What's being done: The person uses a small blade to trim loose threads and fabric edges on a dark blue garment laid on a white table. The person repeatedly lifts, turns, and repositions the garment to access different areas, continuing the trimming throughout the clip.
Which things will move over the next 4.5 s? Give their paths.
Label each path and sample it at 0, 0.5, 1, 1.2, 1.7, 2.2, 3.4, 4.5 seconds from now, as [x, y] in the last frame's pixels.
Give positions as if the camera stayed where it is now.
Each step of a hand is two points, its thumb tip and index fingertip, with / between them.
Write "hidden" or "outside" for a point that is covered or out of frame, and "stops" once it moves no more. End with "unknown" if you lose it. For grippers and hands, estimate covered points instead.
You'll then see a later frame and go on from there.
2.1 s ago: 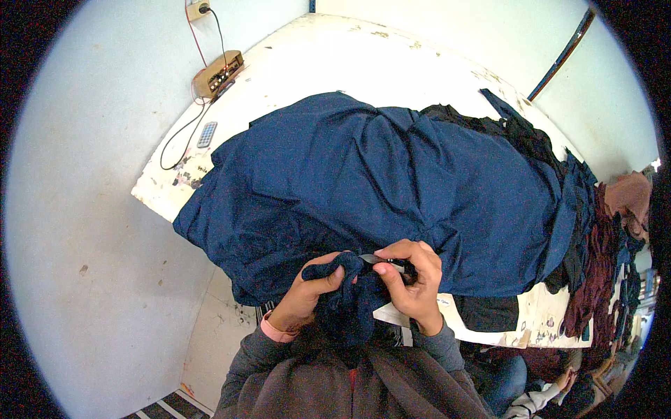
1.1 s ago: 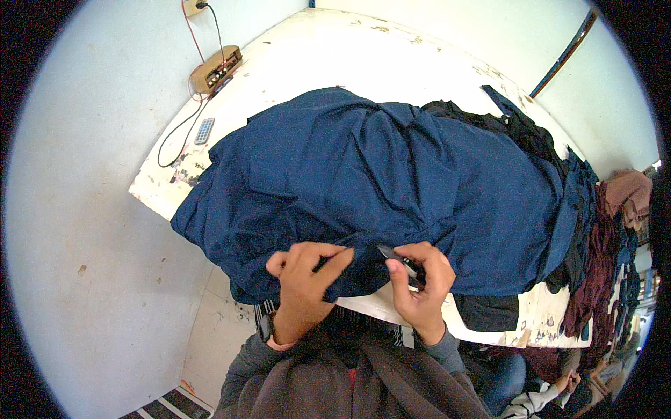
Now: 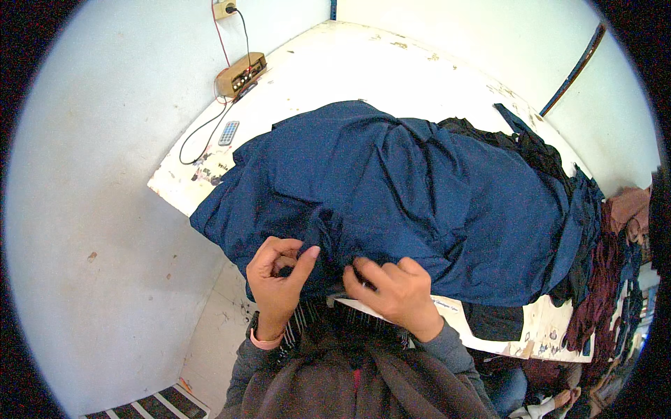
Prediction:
dark blue shirt with white flower print: [407, 204] [409, 206] [398, 209] [391, 210] [385, 211] [395, 210] [406, 202] [413, 204]
small black thread snips: [364, 280] hidden hidden hidden [371, 326] [361, 323] hidden [456, 275]
left hand: [312, 251]/[299, 250] [351, 297]/[351, 288] [346, 315]/[354, 304] [345, 320]/[352, 309] [333, 327]/[354, 308] [323, 321]/[343, 304] [155, 124]/[164, 108] [361, 216]/[358, 223]
right hand: [363, 283]/[353, 275] [369, 312]/[359, 306] [369, 327]/[359, 322] [367, 323]/[359, 318] [371, 322]/[356, 298] [361, 323]/[343, 286] [429, 271]/[411, 262] [444, 279]/[443, 262]

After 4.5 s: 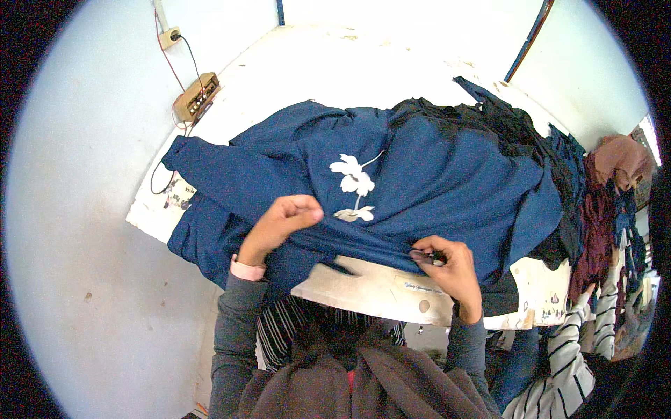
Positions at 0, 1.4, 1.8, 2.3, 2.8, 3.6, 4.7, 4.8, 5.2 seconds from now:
dark blue shirt with white flower print: [372, 194] [339, 191] [340, 188] [338, 188] [340, 188] [338, 188] [335, 185] [335, 185] [329, 198]
small black thread snips: [432, 258] hidden [406, 264] [402, 238] [382, 248] [431, 247] [364, 236] [362, 236] [422, 246]
left hand: [321, 215]/[320, 222] [360, 240]/[346, 223] [367, 253]/[349, 240] [371, 251]/[348, 245] [378, 261]/[350, 256] [351, 255]/[329, 240] [350, 256]/[335, 228] [348, 255]/[334, 229] [251, 161]/[239, 164]
right hand: [420, 264]/[416, 246] [515, 218]/[515, 217] [396, 247]/[390, 223] [397, 249]/[404, 227] [386, 257]/[384, 235] [425, 251]/[418, 235] [375, 247]/[373, 227] [373, 249]/[372, 227] [396, 258]/[396, 249]

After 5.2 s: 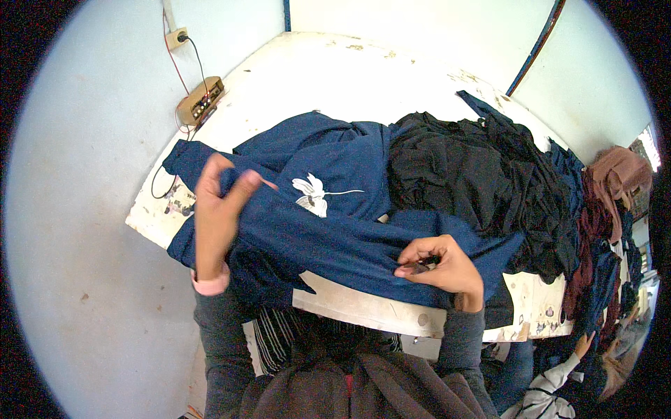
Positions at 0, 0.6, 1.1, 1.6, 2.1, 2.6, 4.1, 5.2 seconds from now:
dark blue shirt with white flower print: [335, 215] [324, 214] [318, 213] [315, 210] [320, 211] [312, 213] [287, 208] [276, 211]
small black thread snips: [425, 263] hidden hidden [421, 227] [400, 244] [400, 266] [372, 247] [344, 263]
left hand: [258, 174]/[245, 176] [162, 164]/[169, 169] [220, 186]/[200, 160] [369, 252]/[370, 253] [368, 260]/[371, 262] [252, 181]/[252, 182] [331, 253]/[341, 255] [169, 158]/[175, 155]
right hand: [398, 275]/[398, 266] [450, 238]/[454, 239] [426, 234]/[432, 231] [405, 231]/[410, 214] [384, 253]/[393, 239] [372, 282]/[373, 271] [357, 251]/[359, 238] [311, 278]/[341, 277]

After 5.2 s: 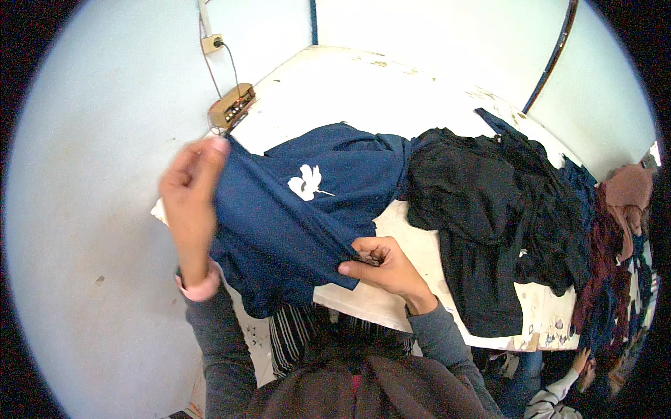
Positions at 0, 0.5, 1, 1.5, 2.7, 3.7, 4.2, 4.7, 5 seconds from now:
dark blue shirt with white flower print: [309, 204] [292, 213] [282, 213] [272, 211] [336, 188] [321, 199] [368, 212] [432, 90] [379, 194]
small black thread snips: [367, 258] [379, 237] [351, 214] [397, 163] hidden [426, 231] hidden hidden hidden
left hand: [215, 148]/[218, 147] [212, 210]/[195, 188] [170, 209]/[166, 184] [129, 243]/[125, 222] [125, 319]/[82, 278] [140, 416]/outside [234, 155]/[257, 131] unknown
right hand: [335, 270]/[363, 271] [351, 243]/[352, 240] [329, 227]/[333, 225] [380, 168]/[384, 170] [438, 154]/[428, 155] [426, 232]/[421, 213] [534, 228]/[541, 214] [629, 193]/[636, 176] [539, 285]/[539, 272]

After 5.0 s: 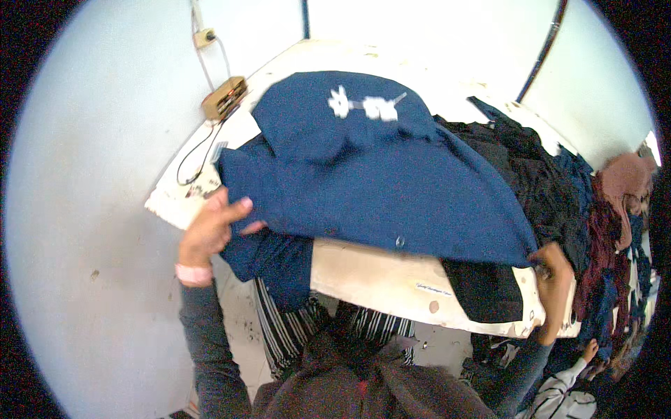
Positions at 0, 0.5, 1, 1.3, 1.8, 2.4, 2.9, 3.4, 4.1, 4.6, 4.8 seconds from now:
dark blue shirt with white flower print: [377, 173] [355, 204] [357, 207] [358, 206] [358, 205] [365, 205] [366, 206] [366, 208] [363, 210] [356, 209] [353, 213]
small black thread snips: hidden [472, 297] [388, 301] [361, 283] [357, 282] [393, 294] [395, 291] [386, 293] [367, 291] [388, 310] [385, 326]
left hand: [250, 199]/[254, 182] [279, 280]/[278, 263] [305, 256]/[309, 252] [304, 267]/[310, 263] [302, 270]/[308, 268] [340, 276]/[340, 286] [331, 274]/[331, 283] [317, 269]/[317, 275] [276, 254]/[281, 248] [331, 296]/[338, 301] [332, 289]/[342, 298]
right hand: [541, 270]/[541, 255] [460, 311]/[469, 281] [370, 311]/[373, 286] [358, 290]/[360, 273] [353, 287]/[359, 274] [381, 299]/[387, 285] [390, 296]/[392, 283] [394, 297]/[393, 288] [371, 297]/[372, 286] [384, 307]/[381, 298] [379, 321]/[380, 312]

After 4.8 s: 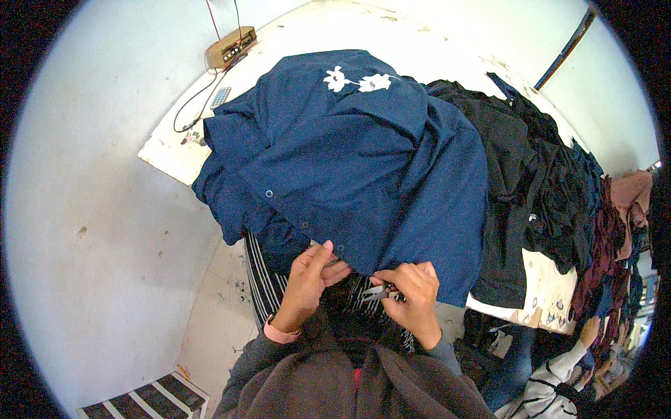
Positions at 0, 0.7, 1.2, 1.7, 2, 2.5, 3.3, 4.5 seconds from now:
dark blue shirt with white flower print: [356, 162] [358, 163] [358, 158] [355, 158] [354, 160] [354, 158] [352, 158] [400, 158]
small black thread snips: [384, 291] [380, 263] [403, 257] [393, 251] [397, 258] [373, 256] [414, 292] hidden
left hand: [328, 245]/[338, 256] [339, 247]/[323, 222] [351, 221]/[344, 232] [337, 222]/[347, 217] [320, 208]/[325, 204] [316, 210]/[328, 200] [319, 221]/[290, 183] [268, 98]/[264, 73]
right hand: [377, 285]/[379, 274] [374, 267]/[380, 250] [399, 264]/[406, 250] [390, 259]/[396, 246] [399, 264]/[402, 251] [380, 264]/[382, 250] [407, 294]/[416, 280] [612, 207]/[612, 206]

